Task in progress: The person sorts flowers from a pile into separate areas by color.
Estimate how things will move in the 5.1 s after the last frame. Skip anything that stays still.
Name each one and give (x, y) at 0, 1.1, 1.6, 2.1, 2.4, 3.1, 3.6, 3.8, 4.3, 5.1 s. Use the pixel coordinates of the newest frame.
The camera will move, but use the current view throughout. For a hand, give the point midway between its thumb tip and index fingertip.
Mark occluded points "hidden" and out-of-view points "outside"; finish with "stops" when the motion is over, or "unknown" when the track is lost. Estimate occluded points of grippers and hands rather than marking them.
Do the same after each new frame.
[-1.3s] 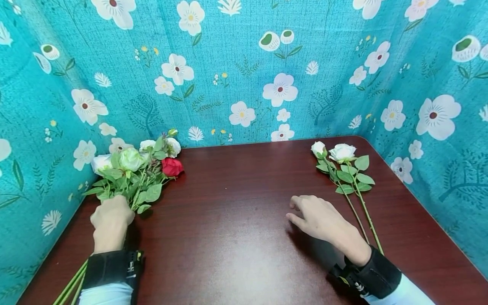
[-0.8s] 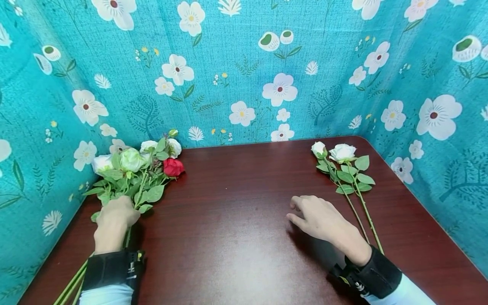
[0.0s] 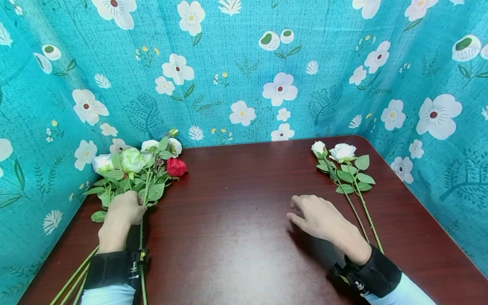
white rose with bud and long leafy stem: (148, 180) (156, 175) (165, 174) (176, 173) (187, 172) (203, 171) (220, 171) (226, 171) (240, 171) (251, 172)
left hand: (135, 208) (149, 199) (159, 197) (170, 197) (180, 196) (196, 196) (213, 197) (219, 198) (233, 201) (247, 202)
right hand: (284, 214) (284, 214) (282, 214) (279, 211) (277, 211) (272, 213) (266, 216) (262, 218) (253, 222) (244, 223)

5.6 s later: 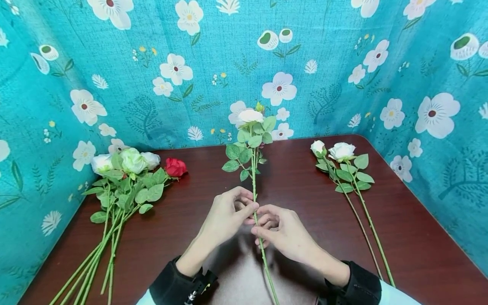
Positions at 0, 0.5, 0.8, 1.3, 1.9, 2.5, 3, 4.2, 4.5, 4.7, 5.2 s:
white rose with bud and long leafy stem: (254, 173) (257, 174) (264, 171) (288, 169) (314, 168) (334, 165) (347, 175) (343, 183) stops
left hand: (252, 203) (249, 201) (242, 202) (232, 205) (226, 212) (224, 216) (224, 216) stops
right hand: (247, 222) (252, 220) (260, 215) (284, 207) (311, 204) (332, 200) (345, 206) (344, 215) (344, 217) (343, 213) (332, 190)

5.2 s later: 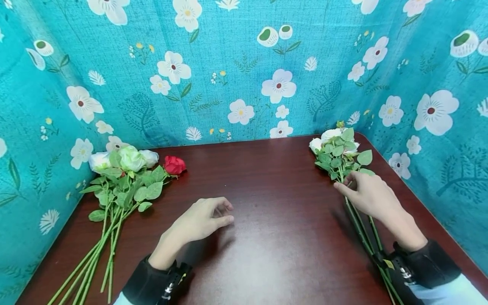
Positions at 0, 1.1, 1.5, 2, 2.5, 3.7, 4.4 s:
left hand: (227, 216) (217, 209) (201, 203) (189, 199) (166, 193) (131, 206) unknown
right hand: (332, 188) (282, 198) (281, 200) (280, 204) (279, 209) (278, 212) (278, 213)

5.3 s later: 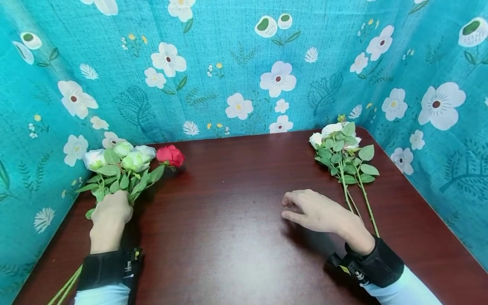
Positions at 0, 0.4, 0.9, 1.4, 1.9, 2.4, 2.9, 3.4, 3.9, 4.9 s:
red rose with long leafy stem: (140, 185) (137, 181) (135, 175) (133, 172) (138, 174) (150, 175) (164, 177) (180, 182) (198, 186) (232, 194)
left hand: (122, 205) (123, 197) (124, 189) (127, 185) (133, 180) (148, 176) (162, 178) (178, 181) (196, 186) (228, 196)
right hand: (278, 212) (277, 213) (277, 214) (277, 223) (278, 228) (277, 226) (277, 225) (271, 216) (265, 214) (252, 216)

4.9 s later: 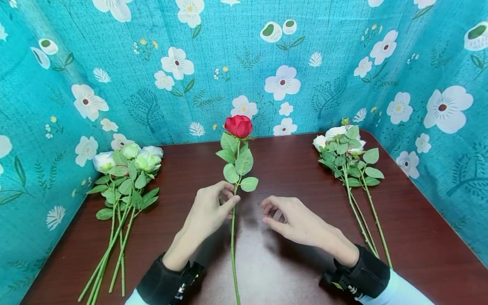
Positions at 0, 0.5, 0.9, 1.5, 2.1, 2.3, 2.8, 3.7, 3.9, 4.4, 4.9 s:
red rose with long leafy stem: (236, 191) (246, 191) (252, 190) (259, 188) (273, 182) (278, 182) (285, 189) (293, 195) stops
left hand: (232, 195) (243, 197) (250, 197) (256, 196) (256, 202) (255, 205) (250, 208) (246, 212) (246, 212) (245, 214) (240, 212)
right hand: (256, 215) (250, 217) (247, 218) (252, 215) (267, 203) (271, 202) (280, 205) (290, 215) (292, 217) (292, 219) (293, 210)

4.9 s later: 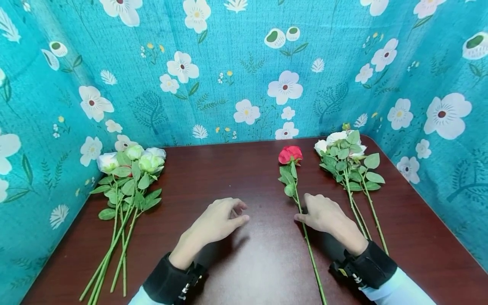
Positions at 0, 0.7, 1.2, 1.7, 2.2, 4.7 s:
left hand: (242, 213) (216, 200) (195, 192) (175, 190) (150, 188) (119, 210)
right hand: (295, 213) (292, 200) (289, 203) (286, 204) stops

